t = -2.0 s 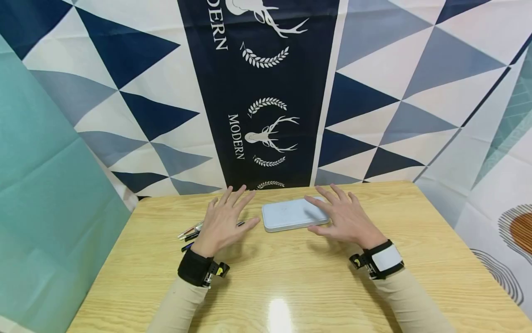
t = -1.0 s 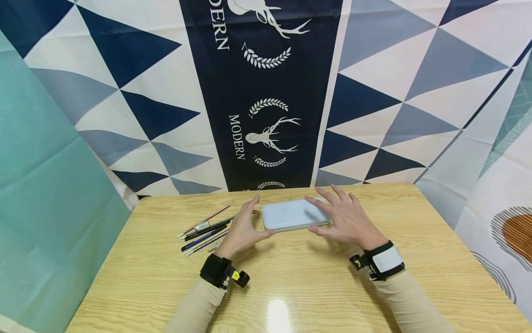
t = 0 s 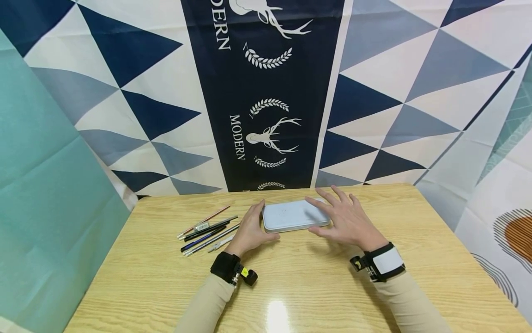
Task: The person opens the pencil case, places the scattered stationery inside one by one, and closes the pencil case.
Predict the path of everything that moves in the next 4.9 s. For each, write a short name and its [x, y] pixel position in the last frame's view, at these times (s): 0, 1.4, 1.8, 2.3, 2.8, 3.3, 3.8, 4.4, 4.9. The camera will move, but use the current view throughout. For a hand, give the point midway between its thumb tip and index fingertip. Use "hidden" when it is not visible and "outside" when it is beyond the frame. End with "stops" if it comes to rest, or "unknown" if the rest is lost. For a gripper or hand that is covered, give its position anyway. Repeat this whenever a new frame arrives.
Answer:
right hand: [318, 213] [315, 214] [318, 205] [315, 206] [311, 215] [306, 213] [305, 213] [302, 215] [301, 219]

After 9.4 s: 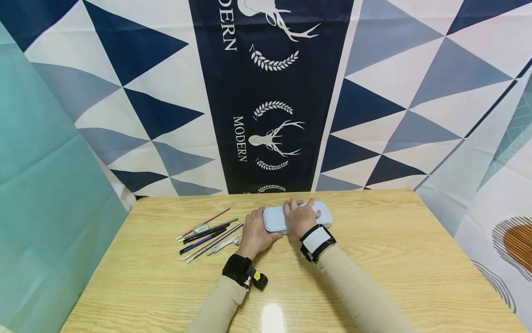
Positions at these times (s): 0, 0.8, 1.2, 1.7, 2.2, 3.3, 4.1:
right hand: [297, 218] [297, 219] [300, 218] [301, 218] [305, 219] [309, 208] [308, 196]

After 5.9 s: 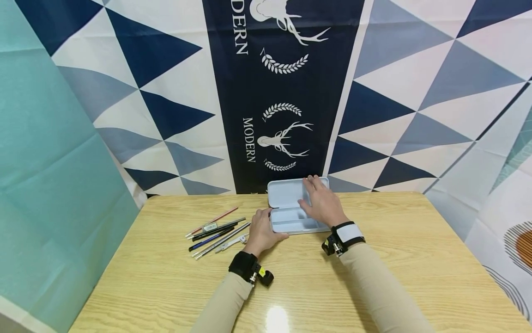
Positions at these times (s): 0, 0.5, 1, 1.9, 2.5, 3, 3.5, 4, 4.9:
right hand: [311, 190] [309, 193] [309, 192] [316, 187] [328, 187] [334, 183] [338, 188] [336, 197] [338, 205]

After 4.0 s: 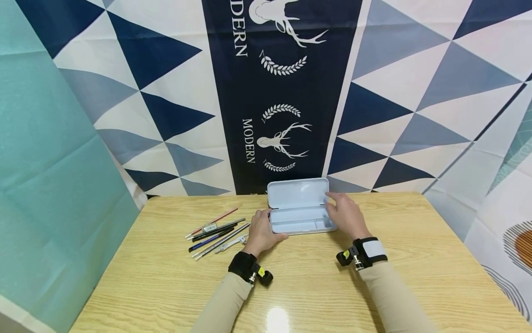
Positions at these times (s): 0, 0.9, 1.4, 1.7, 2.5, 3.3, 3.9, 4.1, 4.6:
left hand: [288, 222] [288, 222] [288, 222] [288, 222] [288, 222] [288, 222] [289, 216] [288, 213] [281, 208]
right hand: [335, 197] [337, 205] [337, 209] stops

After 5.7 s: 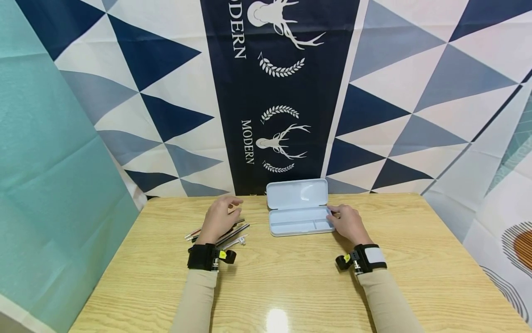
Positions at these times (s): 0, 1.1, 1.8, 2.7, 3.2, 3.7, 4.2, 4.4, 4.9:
left hand: [250, 206] [221, 212] [207, 222] [205, 230] [205, 232] [204, 233] [204, 233] [204, 233] [202, 228]

